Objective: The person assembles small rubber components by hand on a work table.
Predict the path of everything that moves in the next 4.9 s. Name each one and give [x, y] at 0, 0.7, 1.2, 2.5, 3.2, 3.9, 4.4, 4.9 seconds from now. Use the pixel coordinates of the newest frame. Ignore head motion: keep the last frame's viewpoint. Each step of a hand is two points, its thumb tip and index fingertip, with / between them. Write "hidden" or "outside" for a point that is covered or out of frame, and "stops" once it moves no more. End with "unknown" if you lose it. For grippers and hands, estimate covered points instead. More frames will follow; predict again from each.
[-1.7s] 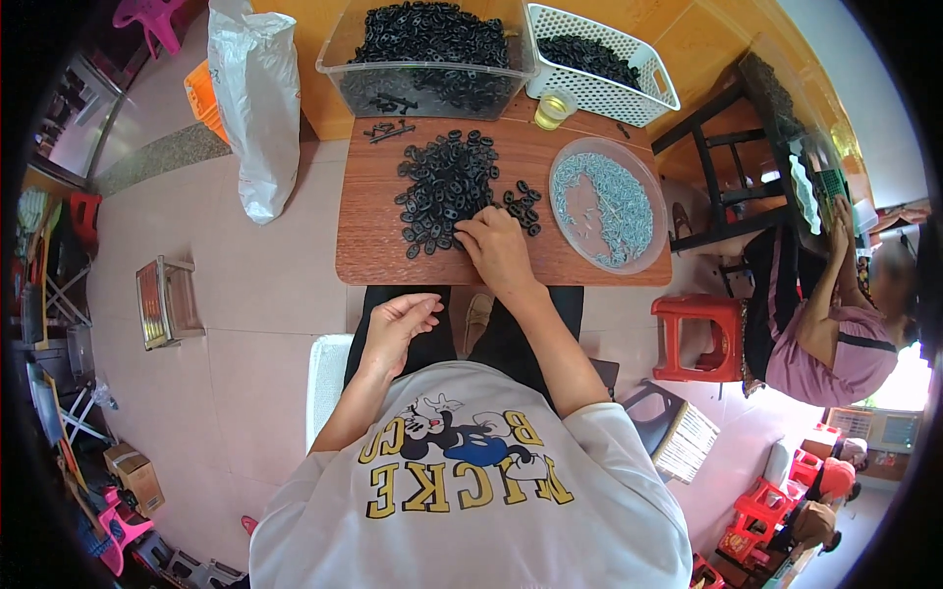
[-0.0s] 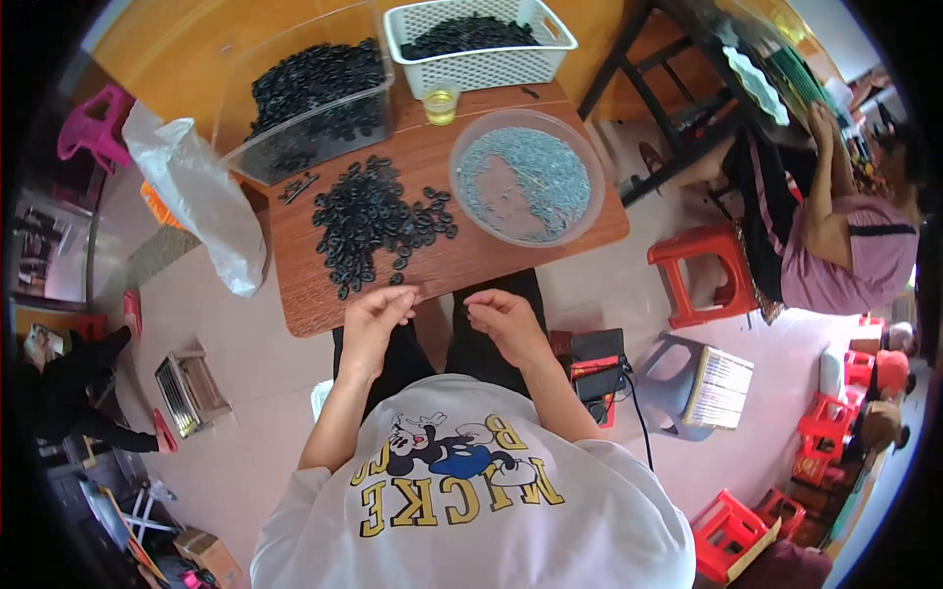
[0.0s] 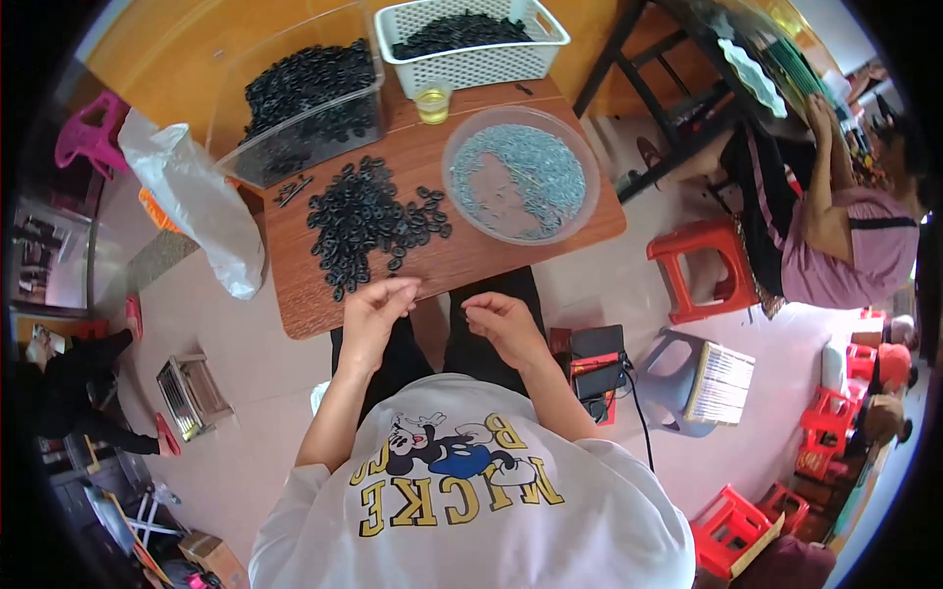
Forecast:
black oval rubber piece: hidden hidden hidden hidden [393, 280] [387, 306] [388, 313] [386, 318]
left hand: [411, 288]/[417, 282] [517, 224]/[516, 217] [518, 224]/[519, 220] [417, 292]/[421, 286] [361, 312]/[360, 305] [364, 311]/[361, 298] [372, 319]/[366, 306] [374, 321]/[372, 311]
right hand: [471, 310]/[465, 304] [462, 330]/[455, 328] [457, 332]/[448, 327] [432, 296]/[427, 293] [400, 271]/[398, 260] [395, 309]/[388, 296] [393, 319]/[392, 310] [392, 322]/[390, 317]

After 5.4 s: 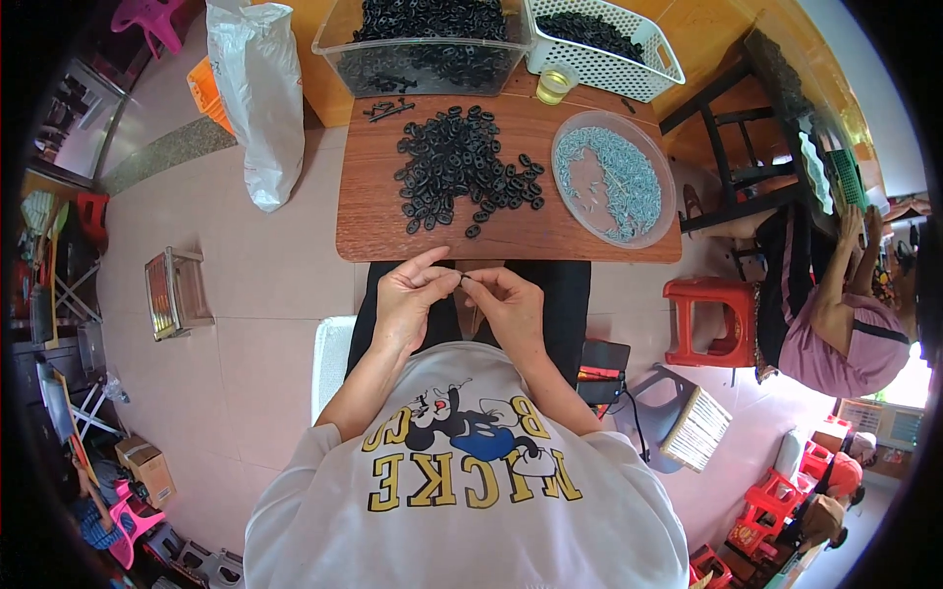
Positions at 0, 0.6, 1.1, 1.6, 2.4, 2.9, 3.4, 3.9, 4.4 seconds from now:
black oval rubber piece: [464, 278] [499, 263] [498, 262] [485, 264] [485, 267] [484, 270] [482, 277] [483, 276] hidden
black oval rubber piece: [473, 231] [475, 233] [475, 238] [477, 251] [480, 256] [486, 265] [482, 273] [483, 272] hidden
left hand: [452, 277]/[445, 250] [470, 243]/[468, 224] [466, 245]/[467, 229] [462, 255]/[466, 243] [467, 260]/[470, 251] [477, 278]/[477, 259] [473, 287]/[475, 266] [471, 285]/[475, 266] [431, 267]/[442, 249]
right hand: [469, 282]/[467, 278] [506, 268]/[506, 261] [504, 265]/[503, 255] [496, 266]/[494, 260] [494, 271]/[492, 265] [492, 276]/[493, 248] [488, 286]/[483, 261] [488, 282]/[484, 263] [613, 71]/[615, 56]

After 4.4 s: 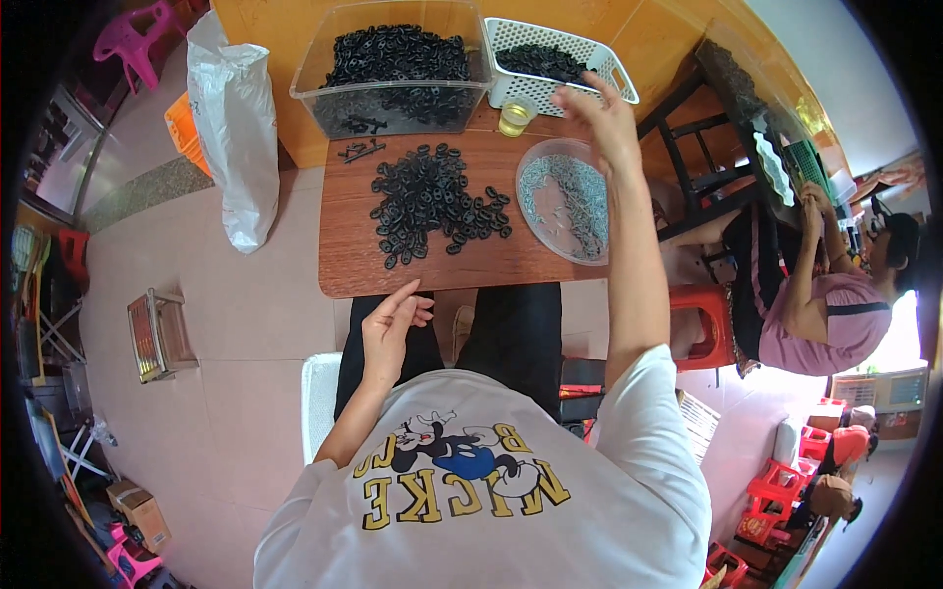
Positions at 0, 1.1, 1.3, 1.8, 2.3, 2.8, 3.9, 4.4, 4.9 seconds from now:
black oval rubber piece: hidden hidden hidden hidden [453, 248] [482, 276] [438, 264] [436, 277] [434, 287]
left hand: [410, 300]/[419, 283] [389, 308]/[395, 299] [397, 306]/[398, 292] [399, 294]/[400, 278] [409, 264]/[410, 254] [428, 236]/[429, 230] [396, 273]/[393, 261] [413, 277]/[410, 264] [418, 283]/[415, 270]
right hand: [565, 103]/[566, 88] [429, 257]/[425, 247] [441, 251]/[437, 241] [432, 256]/[431, 245] [461, 248]/[460, 241] [488, 282]/[484, 273] [445, 269]/[439, 254] [440, 286]/[438, 269] [440, 290]/[438, 281]

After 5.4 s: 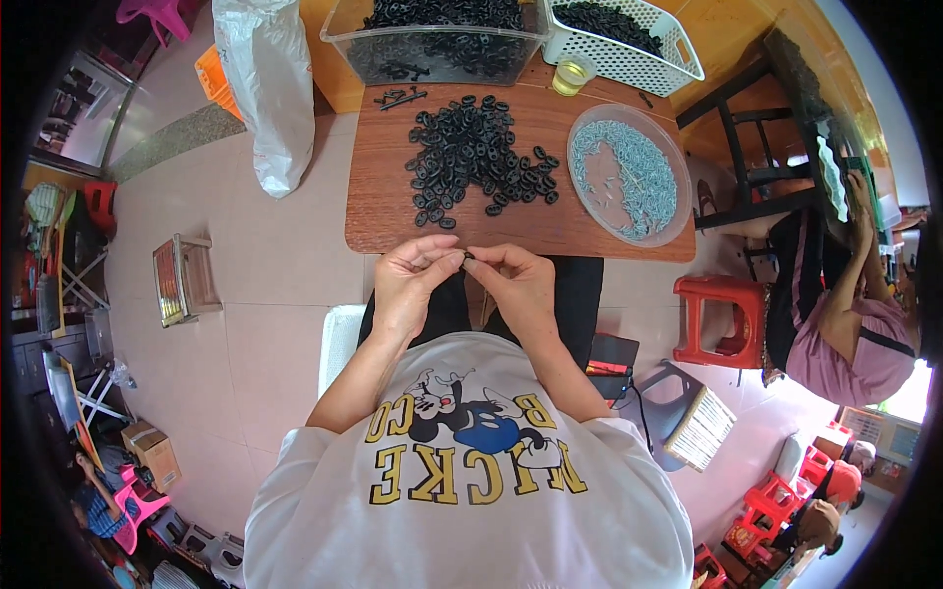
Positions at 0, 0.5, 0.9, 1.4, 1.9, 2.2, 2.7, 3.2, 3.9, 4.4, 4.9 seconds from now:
black oval rubber piece: [446, 222] [446, 222] [446, 222] [446, 222] [446, 222] [446, 222] [446, 222] [450, 224] [460, 235] [475, 241] [479, 254]
left hand: [455, 258]/[453, 238] [451, 256]/[447, 233] [451, 259]/[450, 236] [450, 264]/[449, 235] [446, 266]/[442, 238] [445, 269]/[442, 240] [448, 272]/[445, 244] [440, 232]/[441, 218] [448, 236]/[452, 224] [460, 247]/[467, 235] [468, 263]/[470, 245]
right hand: [472, 264]/[472, 254] [471, 264]/[471, 255] [469, 265]/[468, 257] [468, 272]/[468, 264] [464, 272]/[464, 265] [461, 277]/[462, 270] [465, 278]/[466, 271] [487, 267]/[486, 249] stops

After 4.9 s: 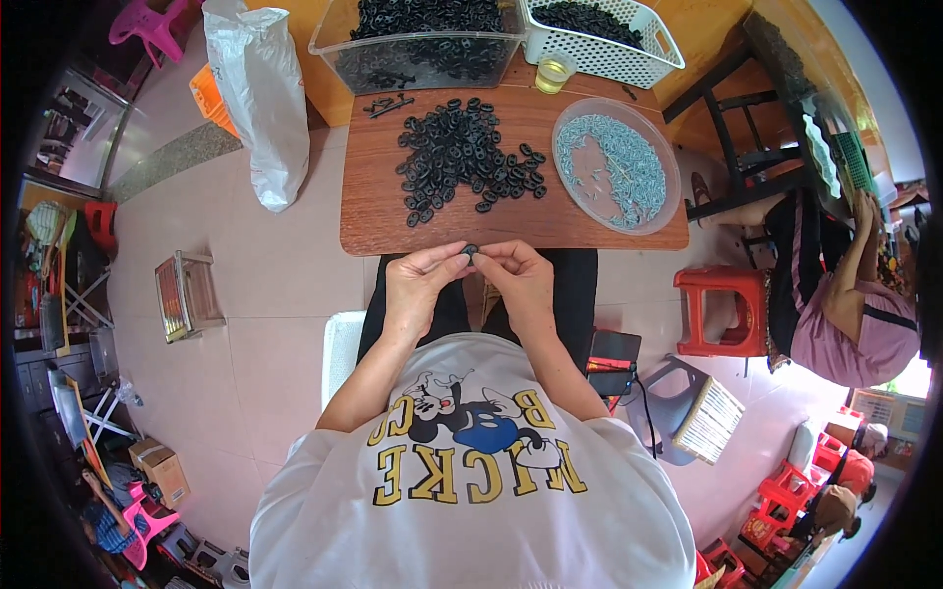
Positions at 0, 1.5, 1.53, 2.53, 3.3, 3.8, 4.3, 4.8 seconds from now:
left hand: [460, 260]/[461, 243] [459, 269]/[461, 247] [459, 269]/[461, 247] [453, 266]/[456, 253] [469, 285]/[475, 275] [470, 291]/[476, 284] stops
right hand: [479, 261]/[478, 250] [478, 267]/[474, 248] [477, 267]/[473, 249] [487, 264]/[485, 246] [523, 201]/[522, 180] [489, 218]/[480, 194] [518, 213]/[516, 195] [520, 204]/[514, 184]

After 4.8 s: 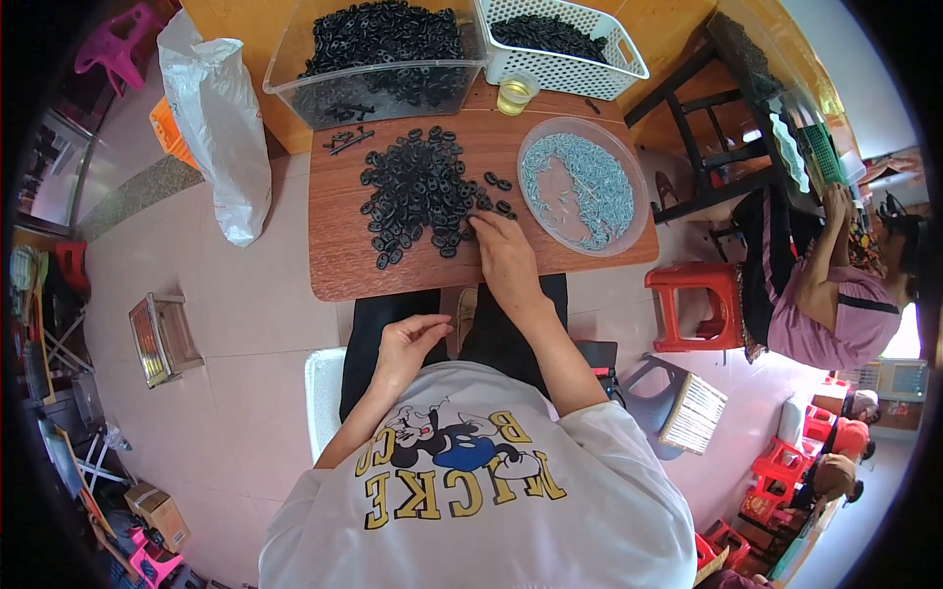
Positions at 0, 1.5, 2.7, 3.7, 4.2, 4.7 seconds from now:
black oval rubber piece: [473, 218] [500, 301] [504, 308] [504, 309] [505, 309] [534, 283]
left hand: [443, 328]/[449, 319] [512, 231]/[513, 216] [568, 231]/[571, 227] [571, 224]/[567, 222] [568, 213]/[567, 217] [532, 236]/[532, 231]
right hand: [487, 235]/[481, 215] [507, 299]/[499, 292] [510, 305]/[501, 302] [509, 306]/[501, 303] [510, 307]/[502, 303] [540, 286]/[539, 279]

